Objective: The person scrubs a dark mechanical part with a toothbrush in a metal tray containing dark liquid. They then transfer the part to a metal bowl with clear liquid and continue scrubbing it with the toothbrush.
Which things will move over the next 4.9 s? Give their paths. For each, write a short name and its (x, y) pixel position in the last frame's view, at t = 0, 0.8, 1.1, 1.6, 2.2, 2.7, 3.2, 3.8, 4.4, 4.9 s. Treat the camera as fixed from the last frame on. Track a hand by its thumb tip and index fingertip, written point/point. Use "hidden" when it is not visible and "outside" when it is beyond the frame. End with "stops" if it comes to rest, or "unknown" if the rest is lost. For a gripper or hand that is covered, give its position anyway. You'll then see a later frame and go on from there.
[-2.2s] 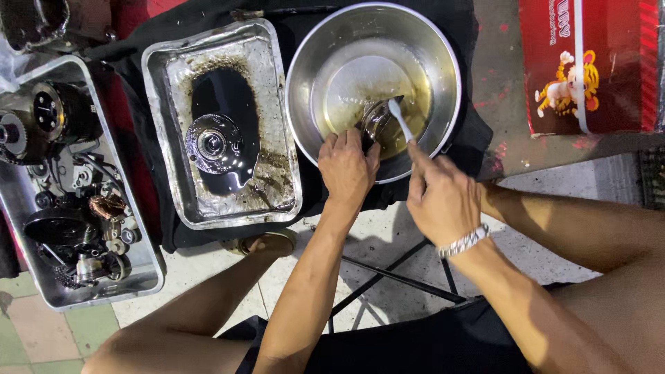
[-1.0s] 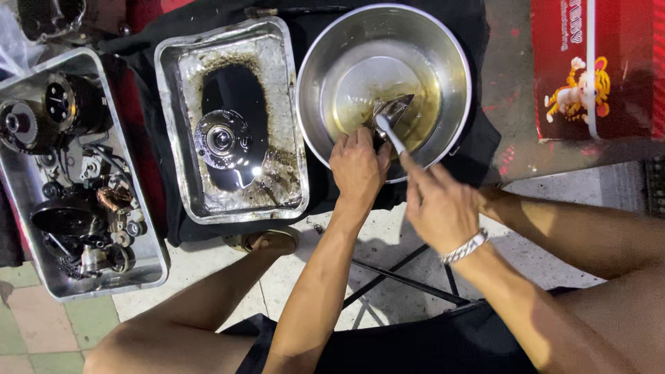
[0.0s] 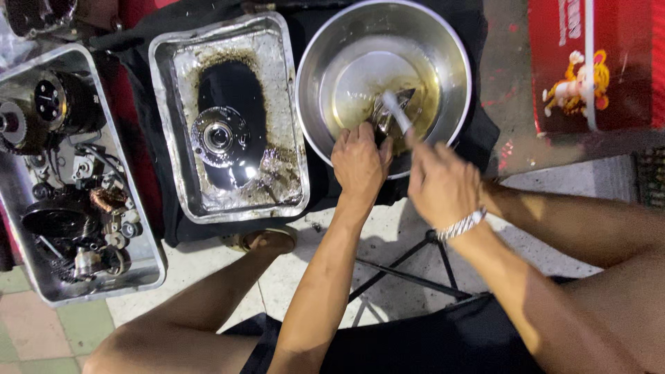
white toothbrush: (403, 123) (405, 140) (403, 139) (407, 131) (405, 132) (427, 117) (431, 114) (407, 137) (404, 134) (425, 139)
dark cylindrical metal housing: (389, 111) (388, 108) (386, 109) (387, 111) (386, 110) (389, 111) (389, 110) (392, 110) (391, 110) (371, 117)
left hand: (390, 140)/(372, 137) (388, 135)/(370, 135) (387, 136)/(369, 135) (387, 137)/(369, 136) (386, 136)/(368, 135) (387, 135)/(370, 134) (387, 139)/(370, 135) (388, 137)/(371, 134) (389, 137)/(371, 132) (350, 106)/(350, 90)
right hand: (415, 161)/(408, 137) (415, 175)/(409, 150) (410, 175)/(408, 151) (408, 172)/(409, 147) (407, 169)/(409, 147) (432, 145)/(432, 124) (434, 149)/(432, 124) (421, 167)/(417, 142) (416, 172)/(413, 143) (439, 167)/(430, 141)

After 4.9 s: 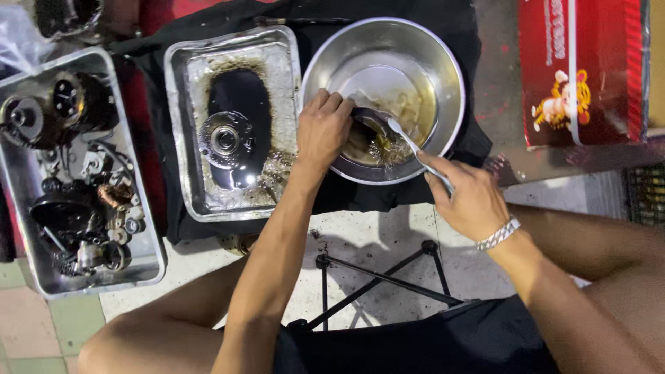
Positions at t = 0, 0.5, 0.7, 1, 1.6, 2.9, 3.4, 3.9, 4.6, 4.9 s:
white toothbrush: (417, 151) (401, 149) (404, 152) (388, 130) (399, 139) (400, 123) (397, 145) (402, 134) (399, 136) (404, 146)
dark cylindrical metal housing: (368, 129) (366, 119) (374, 121) (379, 125) (383, 120) (387, 120) stops
left hand: (348, 118)/(349, 103) (375, 123)/(373, 121) (373, 126)/(372, 119) (372, 128)/(372, 118) (373, 127)/(373, 118) (379, 126)/(378, 116) stops
right hand: (429, 178)/(421, 153) (411, 175)/(406, 152) (413, 178)/(407, 157) (396, 155)/(391, 136) (402, 163)/(400, 142) (403, 152)/(402, 133) (401, 170)/(400, 149) (404, 160)/(404, 142) (402, 163)/(402, 143) (408, 168)/(408, 146)

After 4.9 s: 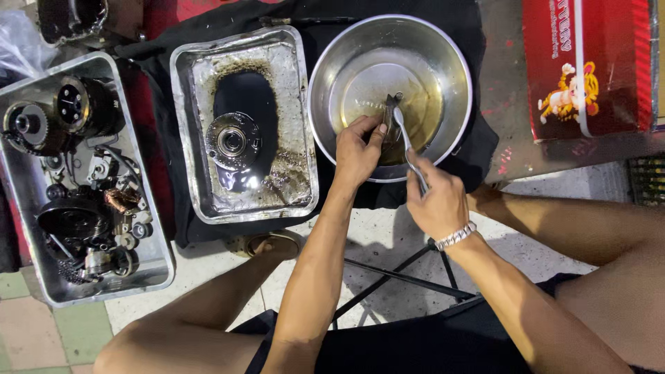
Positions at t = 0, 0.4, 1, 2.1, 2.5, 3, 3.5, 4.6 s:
white toothbrush: (408, 146) (409, 141) (409, 132) (412, 132) (408, 152) (409, 164) (407, 161) (405, 158)
dark cylindrical metal housing: (392, 122) (392, 121) (392, 119) (395, 117) (388, 112) (379, 110) stops
right hand: (412, 169)/(412, 147) (411, 166)/(410, 145) (412, 155)/(411, 133) (414, 166)/(414, 150) (408, 184)/(408, 166) (408, 188)/(410, 167) (408, 191)/(408, 170) (405, 186)/(406, 163)

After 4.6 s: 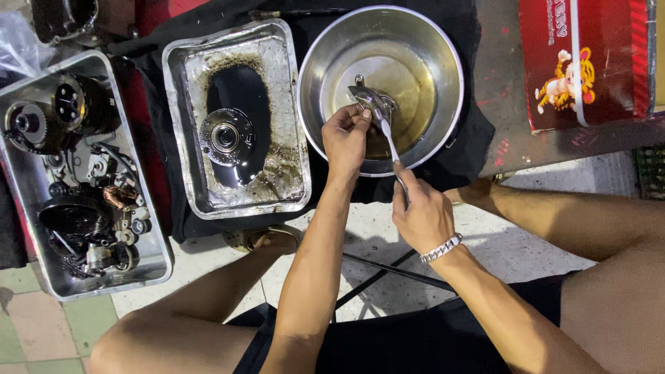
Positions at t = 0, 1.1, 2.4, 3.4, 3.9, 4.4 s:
white toothbrush: (394, 153) (391, 128) (414, 116) (425, 121) (429, 123) (401, 129)
dark cylindrical metal housing: (373, 106) (375, 101) (361, 106) (358, 114) (367, 102) (367, 113)
left hand: (367, 111)/(366, 107) (384, 128)/(371, 100) (354, 133)/(336, 100) (348, 139)/(366, 90) (365, 132)/(343, 88) (369, 141)/(347, 101)
right hand: (395, 181)/(394, 157) (400, 158)/(393, 135) (419, 141)/(420, 117) (432, 147)/(434, 123) (436, 149)/(439, 129) (412, 148)/(413, 135)

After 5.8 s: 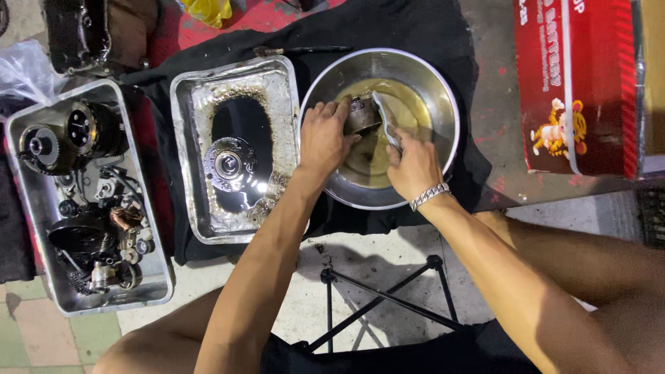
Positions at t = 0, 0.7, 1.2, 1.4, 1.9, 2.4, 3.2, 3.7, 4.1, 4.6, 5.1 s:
white toothbrush: (386, 122) (393, 135) (385, 134) (387, 120) (388, 139) (388, 117) (389, 140) (385, 118) (386, 129) (383, 115) (388, 132)
right hand: (389, 147)/(394, 128) (395, 161)/(399, 140) (390, 159)/(389, 141) (394, 159)/(392, 142) (395, 169)/(392, 158) (398, 154)/(398, 145) (392, 166)/(392, 156) (387, 153)/(388, 149) (389, 156)/(390, 147) (388, 153)/(390, 149) (390, 160)/(389, 144)

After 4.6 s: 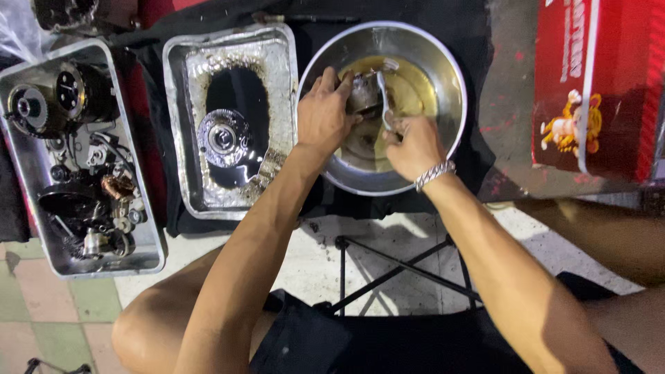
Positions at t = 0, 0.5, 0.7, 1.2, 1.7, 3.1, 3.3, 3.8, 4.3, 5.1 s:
white toothbrush: (386, 102) (389, 121) (386, 114) (390, 118) (382, 127) (390, 107) (392, 119) (396, 104) (403, 131) (415, 120)
dark cylindrical metal housing: (364, 92) (366, 94) (364, 95) (365, 98) (364, 95) (366, 95) (366, 95) (367, 94) (369, 94) (379, 113)
left hand: (357, 124)/(351, 76) (356, 122)/(351, 73) (357, 122)/(352, 73) (358, 124)/(352, 76) (359, 122)/(351, 73) (359, 125)/(351, 76) (360, 122)/(353, 74) (360, 124)/(352, 75) (361, 122)/(354, 74) (366, 137)/(354, 118)
right hand: (388, 143)/(391, 138) (389, 151)/(389, 134) (388, 145)/(390, 138) (392, 152)/(391, 139) (389, 156)/(385, 143) (394, 142)/(394, 129) (397, 150)/(396, 139) (406, 140)/(404, 129) (410, 161)/(409, 145) (423, 155)/(418, 126)

